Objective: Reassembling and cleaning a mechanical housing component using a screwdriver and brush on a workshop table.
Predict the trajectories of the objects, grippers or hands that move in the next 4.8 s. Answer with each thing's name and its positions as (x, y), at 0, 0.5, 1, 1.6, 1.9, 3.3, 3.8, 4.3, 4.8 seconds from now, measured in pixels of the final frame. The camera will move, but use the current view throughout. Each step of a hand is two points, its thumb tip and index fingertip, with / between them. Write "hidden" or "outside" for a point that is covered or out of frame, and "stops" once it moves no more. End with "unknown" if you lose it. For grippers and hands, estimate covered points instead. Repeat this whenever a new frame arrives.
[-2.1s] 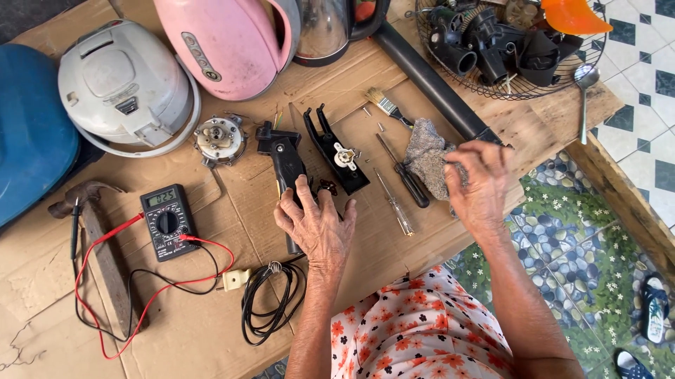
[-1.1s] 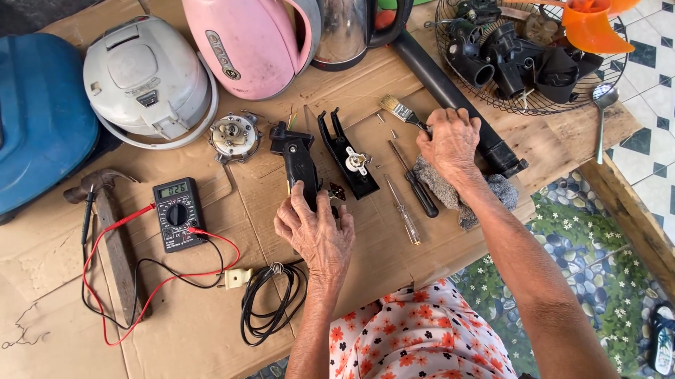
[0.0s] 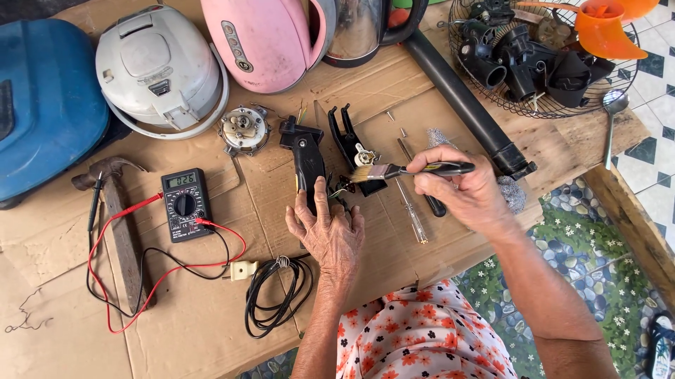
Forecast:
small paintbrush with black handle: (406, 171) (378, 185) (387, 172) (384, 173) (373, 185) (366, 191) (356, 187) (370, 201) (375, 178)
left hand: (352, 209)/(337, 217) (354, 209)/(339, 217) (350, 200)/(333, 189) (342, 201)/(330, 196) (342, 199)/(332, 194) stops
right hand: (413, 182)/(409, 168) (373, 188)/(372, 187) (384, 179)/(382, 176) (387, 178)/(382, 168) (375, 188)/(370, 181) (366, 194)/(363, 192) (357, 190)/(351, 186) (370, 204)/(365, 201) (376, 180)/(370, 179)

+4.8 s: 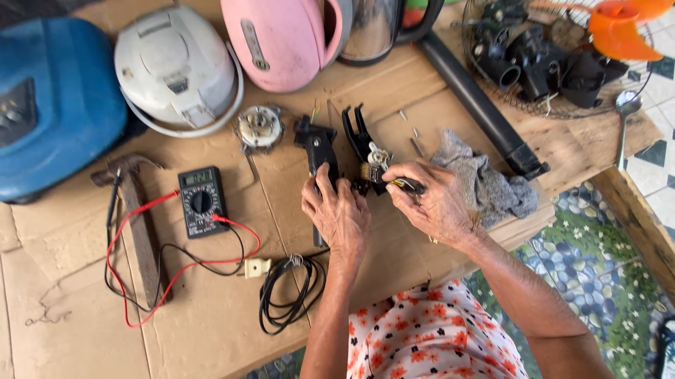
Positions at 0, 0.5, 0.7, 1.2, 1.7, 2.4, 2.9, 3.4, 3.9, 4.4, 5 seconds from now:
small paintbrush with black handle: (390, 179) (389, 181) (391, 181) (391, 185) (392, 198) (399, 209) (396, 206) (401, 223) (399, 202) (401, 219) (378, 179)
right hand: (391, 181)/(385, 179) (392, 185)/(387, 181) (395, 185)/(390, 180) (388, 187)/(384, 181) (394, 203)/(386, 198) (402, 211)/(395, 208) (399, 212)/(389, 208) (403, 229)/(396, 226) (402, 209)/(394, 204) (407, 224)/(399, 217) (377, 183)/(370, 174)

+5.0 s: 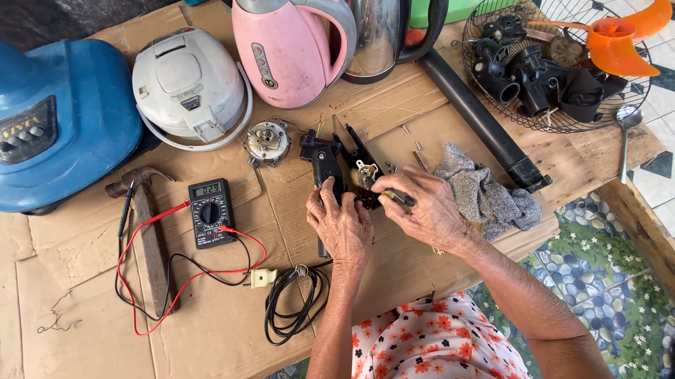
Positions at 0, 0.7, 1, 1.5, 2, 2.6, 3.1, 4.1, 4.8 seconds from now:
small paintbrush with black handle: (382, 189) (384, 206) (396, 205) (409, 219) (410, 216) (392, 228) (408, 241) (406, 243) (395, 227)
right hand: (381, 193)/(375, 185) (383, 209)/(376, 204) (401, 213)/(391, 208) (413, 224)/(403, 219) (421, 221)/(417, 212) (397, 241)/(392, 235) (417, 259)/(412, 254) (407, 249)/(403, 249) (402, 240)/(397, 239)

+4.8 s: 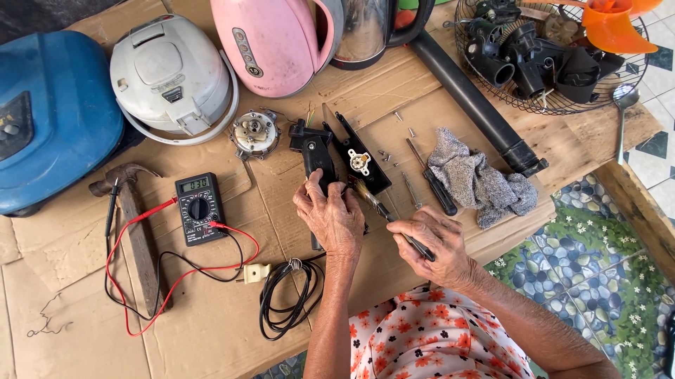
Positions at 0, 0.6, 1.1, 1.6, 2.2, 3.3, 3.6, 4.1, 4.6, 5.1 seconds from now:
small paintbrush with black handle: (389, 217) (393, 198) (374, 195) (371, 181) (372, 185) (365, 180) (373, 184) (372, 182) (368, 187) (381, 194)
right hand: (397, 230)/(391, 229) (400, 210)/(393, 209) (380, 201)/(374, 199) (380, 186)/(372, 183) (376, 188)/(371, 189) (360, 181)/(363, 184) (361, 191)/(381, 194) (363, 194)/(371, 193) (360, 193)/(374, 191) (380, 197)/(382, 200)

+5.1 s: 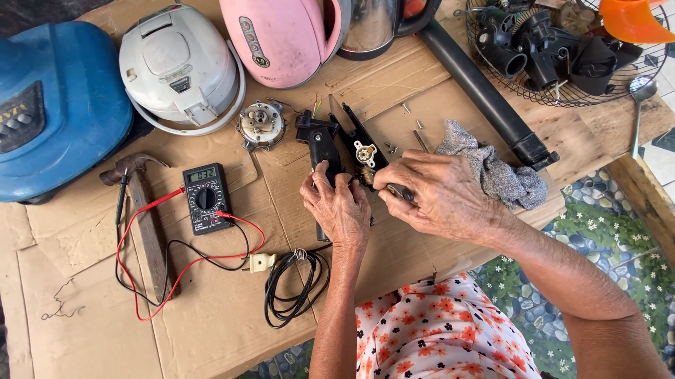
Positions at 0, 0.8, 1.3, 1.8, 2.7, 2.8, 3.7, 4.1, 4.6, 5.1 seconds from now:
small paintbrush with black handle: (386, 186) (390, 201) (399, 205) (411, 204) (402, 195) (413, 187) (399, 183) (402, 182) (405, 182) (398, 189)
right hand: (385, 189)/(387, 192) (387, 203)/(383, 203) (406, 210)/(398, 210) (416, 212)/(409, 210) (406, 205)/(399, 199) (414, 196)/(407, 190) (398, 190)/(392, 186) (402, 189)/(395, 186) (407, 188)/(400, 185) (401, 196)/(396, 192)

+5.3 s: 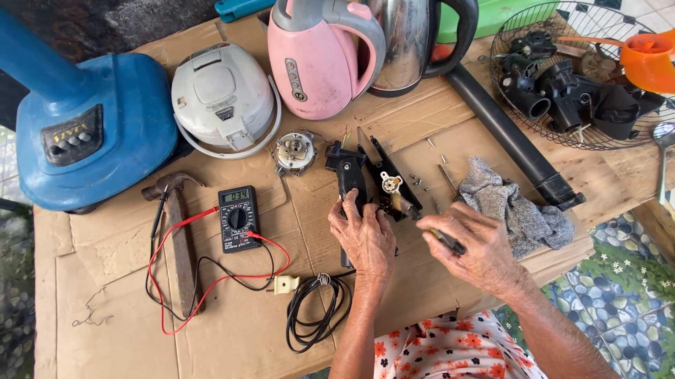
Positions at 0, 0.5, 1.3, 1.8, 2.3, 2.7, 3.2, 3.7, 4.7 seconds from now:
small paintbrush with black handle: (424, 222) (425, 226) (425, 220) (434, 220) (427, 216) (449, 203) (428, 210) (425, 210) (411, 196)
right hand: (430, 230)/(424, 227) (426, 232)/(421, 231) (433, 230)/(425, 226) (432, 230)/(427, 224) (426, 225)/(421, 219) (451, 213)/(445, 204) (427, 217)/(418, 210) (424, 214)/(418, 212) (408, 200)/(408, 199)

